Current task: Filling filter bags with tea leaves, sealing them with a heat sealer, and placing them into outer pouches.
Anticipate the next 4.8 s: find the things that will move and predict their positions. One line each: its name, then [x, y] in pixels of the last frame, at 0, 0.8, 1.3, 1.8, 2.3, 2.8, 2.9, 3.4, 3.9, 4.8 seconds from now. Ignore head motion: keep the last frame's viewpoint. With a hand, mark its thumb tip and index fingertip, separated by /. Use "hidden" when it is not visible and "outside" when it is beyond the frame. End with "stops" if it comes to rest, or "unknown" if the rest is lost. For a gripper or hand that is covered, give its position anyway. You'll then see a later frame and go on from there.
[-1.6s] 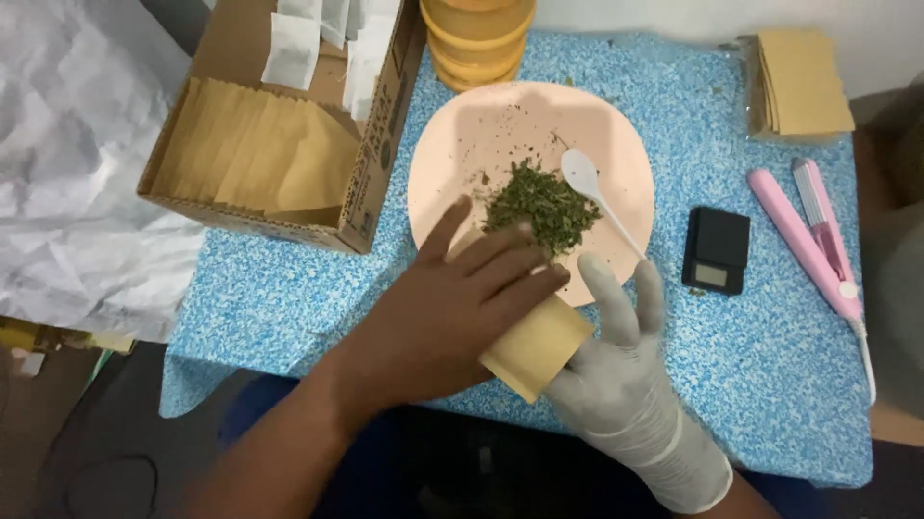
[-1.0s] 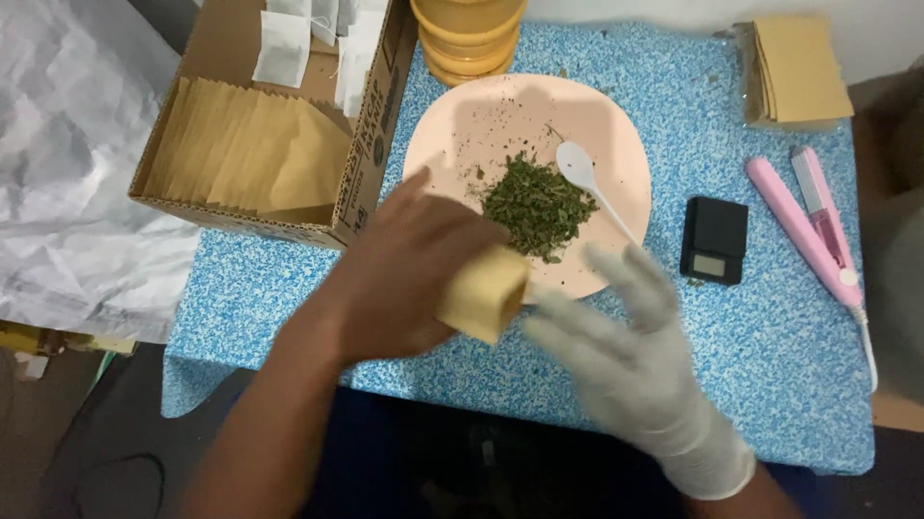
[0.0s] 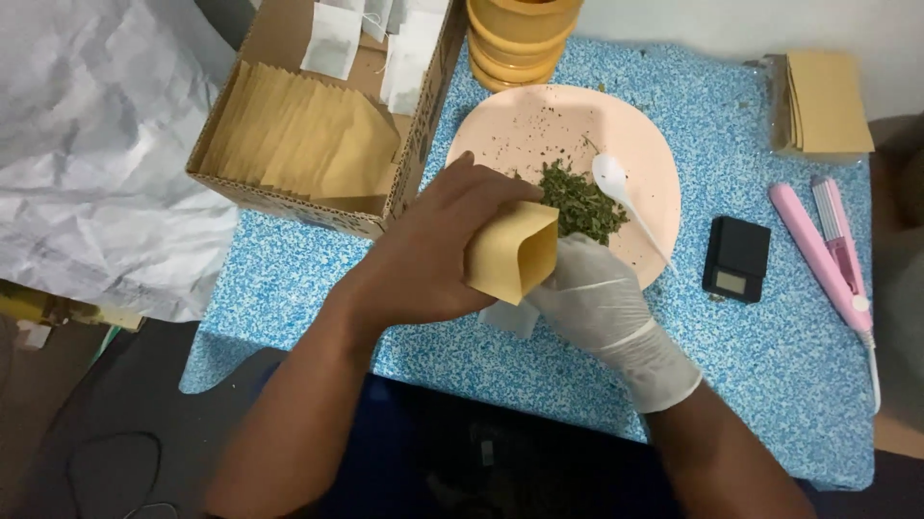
brown kraft paper pouch: [508, 251] [550, 243] [551, 241] [557, 245] [558, 247] [559, 248] [560, 252] [559, 250] [556, 248] [558, 257]
white filled tea filter bag: [514, 310] [657, 258] [654, 254] [638, 248] [614, 252] [605, 251] [606, 255] [599, 255] [596, 252] [599, 261]
left hand: [517, 291]/[538, 203] [547, 276]/[556, 192] [548, 269]/[555, 188] [557, 272]/[556, 192] [550, 277]/[558, 195] [551, 264]/[560, 191] [551, 269]/[566, 196] [555, 294]/[568, 196] [549, 293]/[562, 195] [550, 296]/[566, 210]
right hand: [515, 273]/[537, 274] [698, 255]/[695, 220] [693, 252]/[693, 216] [667, 246]/[674, 216] [635, 258]/[653, 245] [628, 261]/[638, 253] [608, 264]/[624, 257] [642, 282]/[642, 243] [625, 320]/[624, 288] [634, 303]/[628, 286]

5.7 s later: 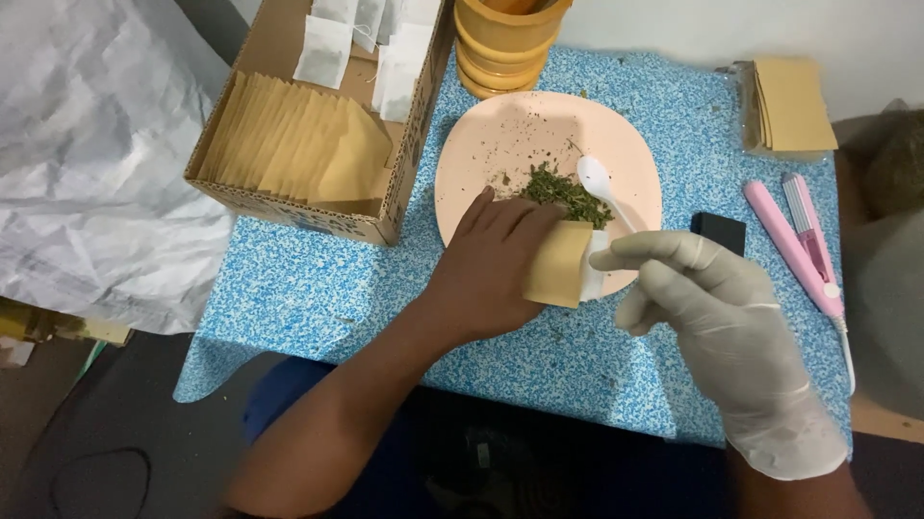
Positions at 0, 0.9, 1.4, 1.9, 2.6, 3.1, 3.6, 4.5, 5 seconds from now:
brown kraft paper pouch: [554, 262] [554, 283] [555, 304] [555, 314] [551, 310] [553, 316] [545, 306] [549, 294] [562, 261]
left hand: [545, 302]/[564, 213] [564, 336]/[593, 245] [550, 346]/[598, 269] [542, 347]/[601, 274] [538, 342]/[600, 273] [535, 343]/[603, 279] [539, 332]/[602, 264] [527, 322]/[592, 234] [584, 319]/[569, 188]
right hand: [645, 266]/[615, 252] [595, 310]/[582, 301] [589, 312]/[604, 341] [579, 336]/[592, 349] [579, 330]/[574, 333] [576, 335]/[589, 346] [603, 335]/[574, 308] [634, 295]/[633, 261] [576, 282]/[610, 214]

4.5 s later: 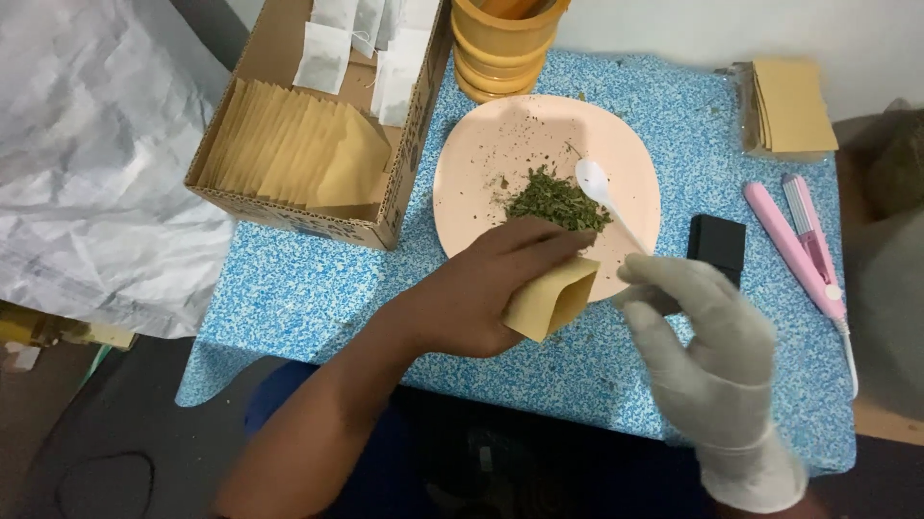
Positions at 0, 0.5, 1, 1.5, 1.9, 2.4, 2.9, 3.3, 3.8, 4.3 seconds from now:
brown kraft paper pouch: [546, 298] [559, 265] [550, 270] [566, 283] [566, 282] [571, 280] [554, 265] [575, 290] [593, 309] [593, 312]
pink heat sealer: [800, 248] [800, 248] [800, 248] [800, 248] [800, 248] [800, 248] [802, 233] [831, 223] [657, 300] [642, 303]
left hand: [525, 326]/[588, 238] [581, 323]/[565, 193] [551, 262]/[553, 245] [555, 251]/[554, 271] [556, 251]/[548, 274] [562, 256]/[557, 264] [546, 241]/[542, 248] [570, 266]/[564, 272] [580, 284]/[588, 276] [584, 292]/[585, 293]
right hand: [631, 299]/[629, 266] [573, 286]/[607, 218] [595, 281]/[622, 227] [603, 284]/[631, 237] [597, 288]/[617, 241] [607, 278]/[628, 232] [796, 253]/[821, 252] [815, 262]/[831, 254] [654, 332]/[664, 264] [644, 330]/[650, 278]

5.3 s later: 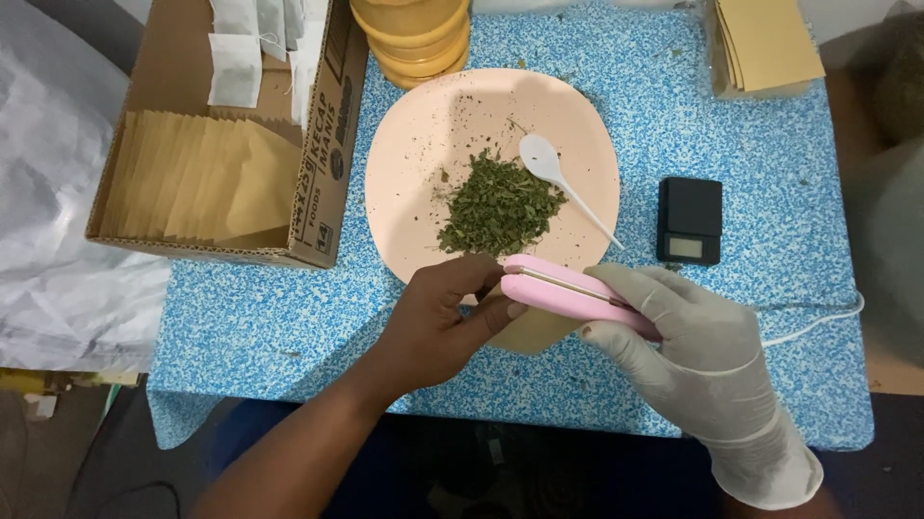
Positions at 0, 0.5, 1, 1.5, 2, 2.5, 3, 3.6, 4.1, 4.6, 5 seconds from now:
brown kraft paper pouch: [531, 319] [531, 320] [531, 319] [530, 317] [534, 309] [539, 297] [545, 287] stops
pink heat sealer: [588, 298] [587, 299] [586, 299] [585, 295] [588, 290] [602, 280] [621, 270] [625, 267] stops
left hand: [516, 299]/[533, 282] [519, 299]/[534, 282] [517, 299]/[533, 282] [517, 295]/[531, 281] [513, 293]/[524, 273] [511, 289]/[517, 282] [519, 301]/[516, 295] stops
right hand: [587, 328]/[599, 267] [587, 328]/[599, 268] [585, 326]/[598, 269] [584, 322]/[599, 266] [579, 315]/[597, 266] [598, 306]/[616, 251] [626, 288]/[625, 247] stops

